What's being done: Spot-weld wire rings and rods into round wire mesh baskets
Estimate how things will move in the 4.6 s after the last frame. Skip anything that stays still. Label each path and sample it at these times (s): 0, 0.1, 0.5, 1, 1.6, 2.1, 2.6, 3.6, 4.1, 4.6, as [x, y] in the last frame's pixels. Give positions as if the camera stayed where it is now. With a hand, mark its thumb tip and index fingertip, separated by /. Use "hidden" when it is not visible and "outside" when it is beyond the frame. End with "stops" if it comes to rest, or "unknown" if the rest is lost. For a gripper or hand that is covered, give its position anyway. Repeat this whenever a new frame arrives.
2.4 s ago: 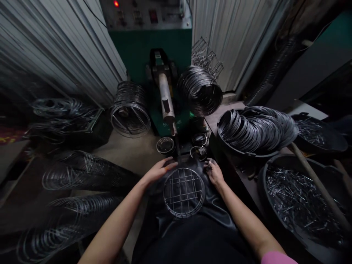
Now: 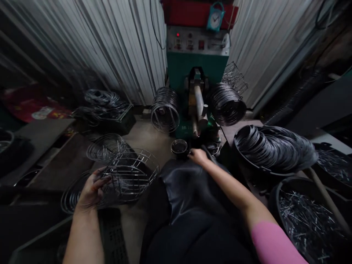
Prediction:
round wire mesh basket: [128, 177] [126, 176] [123, 166] [155, 155] [164, 161] [185, 170] [172, 153] [201, 155] [205, 159] [202, 158]
left hand: [115, 176]/[110, 169] [112, 176]/[106, 168] [106, 173]/[100, 169] [139, 160]/[144, 152] [145, 167]/[149, 167] [180, 176]/[171, 159] [169, 159]/[158, 146] [201, 164]/[199, 151] [200, 166]/[199, 152] [198, 165]/[196, 151]
right hand: [189, 156]/[190, 154] [171, 174]/[174, 172] [160, 179]/[160, 178] [183, 169]/[183, 168] [243, 173]/[243, 172] [222, 178]/[222, 177] [208, 165]/[208, 163] [208, 163]/[208, 156] [207, 165]/[202, 165] [204, 167]/[199, 164]

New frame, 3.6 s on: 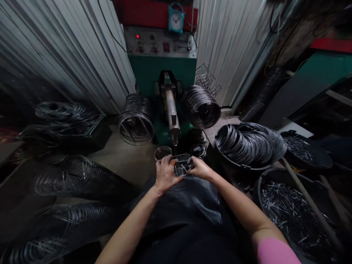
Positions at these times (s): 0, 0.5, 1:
right hand: [188, 172]/[188, 165] [187, 175]/[182, 176] [184, 178]/[179, 176]

